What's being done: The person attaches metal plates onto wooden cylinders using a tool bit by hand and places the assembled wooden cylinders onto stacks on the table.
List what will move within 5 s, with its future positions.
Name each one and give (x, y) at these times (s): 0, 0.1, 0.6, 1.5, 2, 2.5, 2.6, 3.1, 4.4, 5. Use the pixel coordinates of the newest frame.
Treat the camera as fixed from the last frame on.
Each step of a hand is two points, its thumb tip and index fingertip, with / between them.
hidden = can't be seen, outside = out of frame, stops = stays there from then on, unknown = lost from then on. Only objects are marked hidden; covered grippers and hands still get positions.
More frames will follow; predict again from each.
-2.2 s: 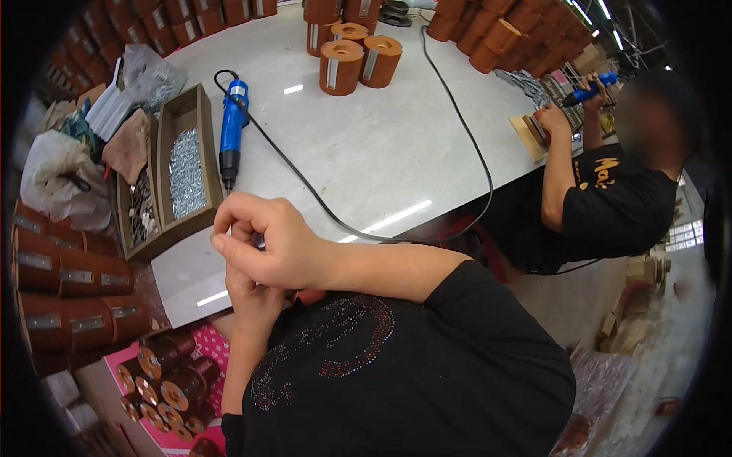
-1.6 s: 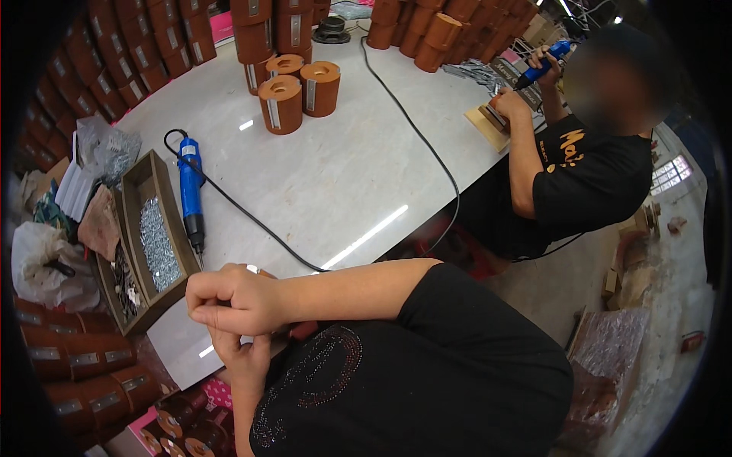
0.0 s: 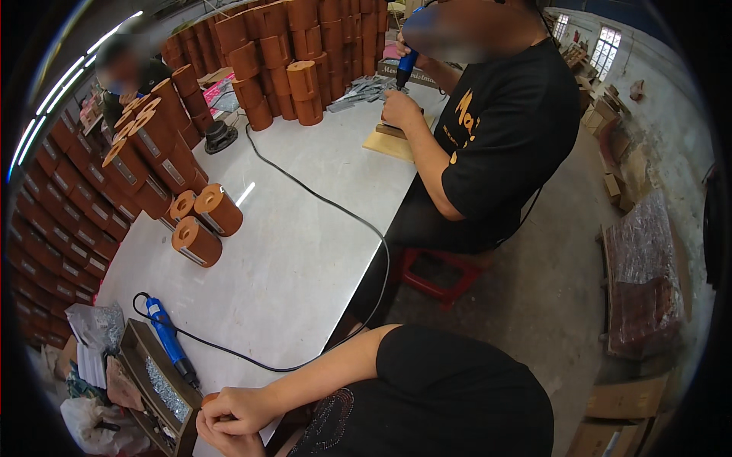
wooden cylinder with metal plates: (212, 402) (211, 403) (209, 402) (231, 406) (226, 410) (227, 408) (226, 408) (219, 412) hidden hidden
left hand: (237, 413)/(210, 406) (237, 413)/(210, 406) (237, 413)/(211, 409) (251, 417)/(228, 410) (250, 407)/(231, 410) (248, 405)/(232, 410) (248, 405)/(232, 410) (237, 406)/(231, 408) (244, 411)/(207, 405) (250, 412)/(218, 410)
right hand: (222, 431)/(221, 425) (222, 431)/(220, 427) (220, 430)/(218, 427) (207, 378)/(208, 382) (185, 403)/(188, 406) (188, 402)/(190, 404) (191, 409)/(194, 410) (189, 423)/(202, 425) (184, 425)/(169, 407) (189, 423)/(188, 417)

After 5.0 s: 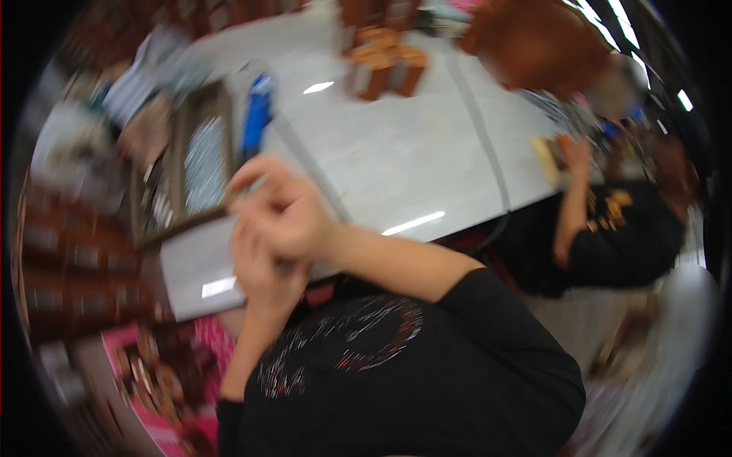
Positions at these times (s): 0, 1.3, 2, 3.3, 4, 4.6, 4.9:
metal tool bit: hidden (288, 255) (304, 233) (281, 246) (289, 225) (297, 205) (338, 189)
wooden cylinder with metal plates: hidden (261, 251) (256, 251) (257, 250) (253, 253) (241, 265) (169, 422)
left hand: (301, 251)/(276, 224) (278, 265)/(277, 240) (297, 254)/(277, 237) (305, 254)/(284, 241) (302, 255)/(282, 242) (281, 263)/(271, 250) (210, 351)/(183, 355)
right hand: (239, 213)/(243, 205) (285, 192)/(285, 176) (317, 171)/(316, 156) (279, 184)/(279, 171) (250, 221)/(243, 210) (333, 130)/(303, 116) (364, 106)/(339, 109)

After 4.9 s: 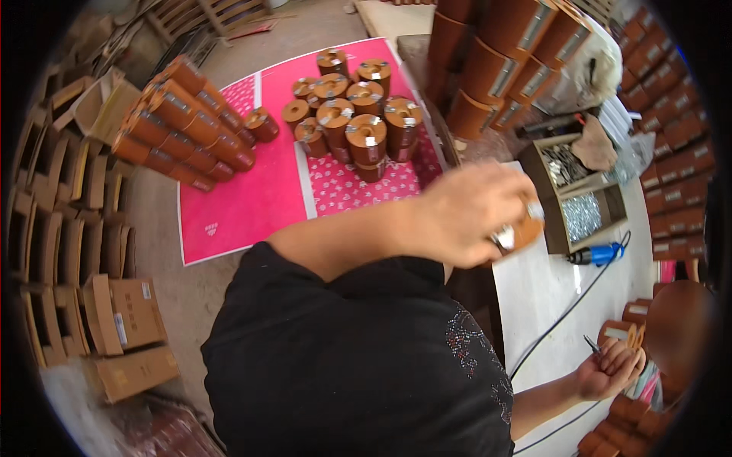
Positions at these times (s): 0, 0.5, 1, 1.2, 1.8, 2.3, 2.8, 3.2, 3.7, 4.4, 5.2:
metal tool bit: (594, 347) (580, 304) (566, 289) (560, 279) (562, 298) (557, 328) (551, 378) (539, 375) hidden hidden hidden
wooden cylinder with metal plates: (515, 223) (244, 106) (247, 110) (242, 115) (248, 113) stops
wooden cylinder with metal plates: (366, 137) (366, 137) (366, 137) (366, 137) (366, 137) (368, 134) (365, 133) (512, 225) (535, 301) hidden hidden
left hand: (496, 243)/(507, 220) (250, 103)/(237, 97) (249, 104)/(236, 102) (248, 108)/(237, 105) (265, 92)/(247, 82) (365, 147)/(363, 119) (367, 144)/(360, 129) (498, 243)/(515, 222) (525, 315)/(545, 306) (528, 316)/(544, 306) (527, 321)/(545, 311)
right hand: (637, 359)/(639, 347) (628, 301)/(625, 288) (614, 275)/(610, 265) (608, 266)/(603, 258) (609, 286)/(609, 274) (601, 323)/(603, 318) (585, 370)/(586, 369) (572, 360)/(572, 360) (572, 368)/(572, 368) (594, 317)/(596, 318) (576, 308)/(578, 306)

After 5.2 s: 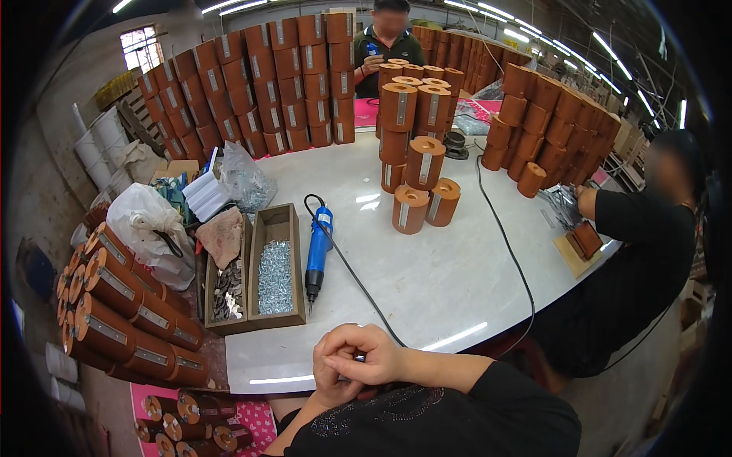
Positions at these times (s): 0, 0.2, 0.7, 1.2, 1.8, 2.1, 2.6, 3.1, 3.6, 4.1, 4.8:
metal tool bit: hidden hidden (359, 356) (382, 346) (408, 334) (421, 328) (409, 344) (358, 358) (340, 363) stops
wooden cylinder with metal plates: hidden hidden (360, 334) (359, 338) (361, 335) (363, 333) (339, 330) (344, 339) (346, 337) (346, 335) (345, 329)
left hand: (365, 364)/(355, 348) (363, 367)/(355, 352) (371, 361)/(358, 350) (373, 363)/(361, 352) (370, 369)/(360, 358) (371, 368)/(361, 355) (352, 357)/(333, 347) (359, 354)/(343, 356) (357, 362)/(339, 354) (357, 361)/(342, 352) (351, 353)/(343, 352)
right hand: (330, 357)/(330, 355) (328, 357)/(328, 352) (370, 299)/(359, 299) (352, 324)/(347, 321) (351, 336)/(345, 329) (450, 277)/(435, 279) (435, 295)/(415, 297) (368, 311)/(356, 309) (336, 319)/(333, 319) (327, 322)/(326, 324) (325, 318)/(328, 307)

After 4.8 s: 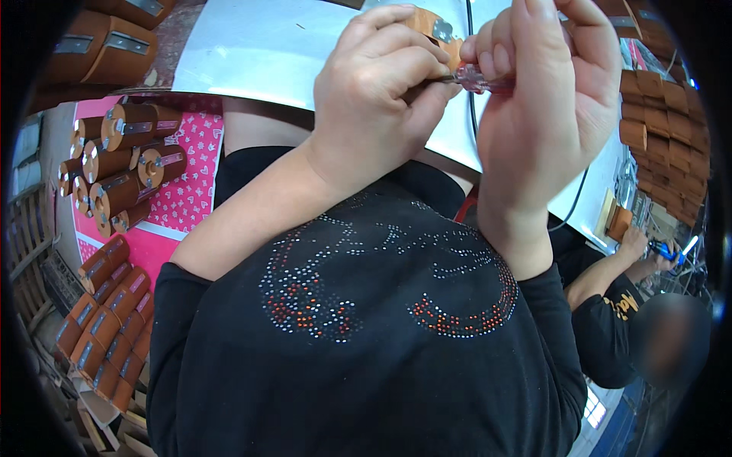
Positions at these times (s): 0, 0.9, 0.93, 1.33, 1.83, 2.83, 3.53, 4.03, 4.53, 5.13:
metal tool bit: (467, 79) (540, 86) (543, 87) (580, 95) (490, 98) (494, 53) (443, 38) (426, 35) (384, 56) (457, 91)
wooden cylinder with metal plates: (428, 48) (431, 59) (432, 58) (409, 56) (389, 46) (70, 277) (76, 287) (77, 284) (74, 295) (74, 295)
wooden cylinder with metal plates: (111, 198) (111, 198) (111, 198) (111, 198) (111, 198) (111, 198) (111, 198) (111, 198) (111, 198) (93, 233)
left hand: (444, 84)/(440, 71) (441, 106)/(430, 76) (443, 106)/(431, 74) (385, 105)/(401, 65) (419, 80)/(395, 53) (94, 267)/(72, 280) (73, 281)/(66, 294) (73, 280)/(68, 292) (99, 217)/(78, 220) (111, 218)/(96, 239)
right hand: outside (559, 54)/(558, 11) (553, 52)/(552, 11) unknown

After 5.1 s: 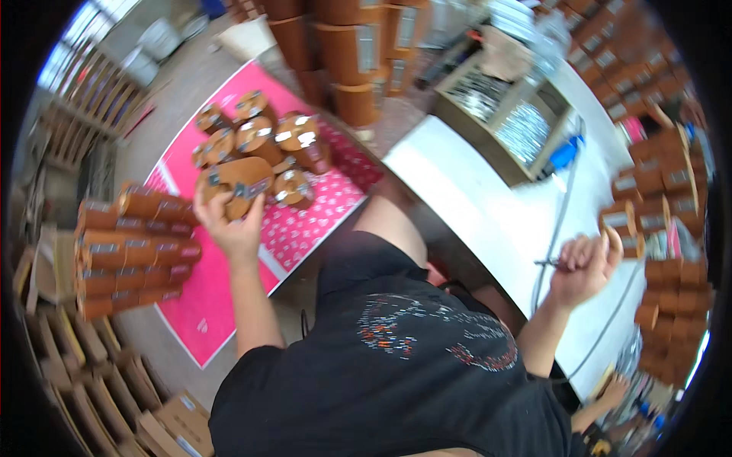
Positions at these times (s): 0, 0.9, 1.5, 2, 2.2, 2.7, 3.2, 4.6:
metal tool bit: (550, 263) (575, 294) (584, 294) (580, 302) (579, 301) (577, 301) (574, 301) hidden
wooden cylinder with metal plates: (237, 186) (546, 259) (545, 237) (539, 224) (539, 224) (541, 220) (532, 202) (537, 230)
left hand: (261, 193)/(236, 192) (534, 282)/(540, 261) (516, 252)/(540, 231) (522, 249)/(549, 235) (513, 241)/(535, 237) (535, 244)/(552, 215) (531, 227)/(537, 208) (528, 258)/(532, 247)
right hand: (606, 240)/(609, 226) (617, 282)/(623, 274) (627, 289)/(634, 279) (625, 299)/(631, 288) (625, 298)/(631, 287) unknown

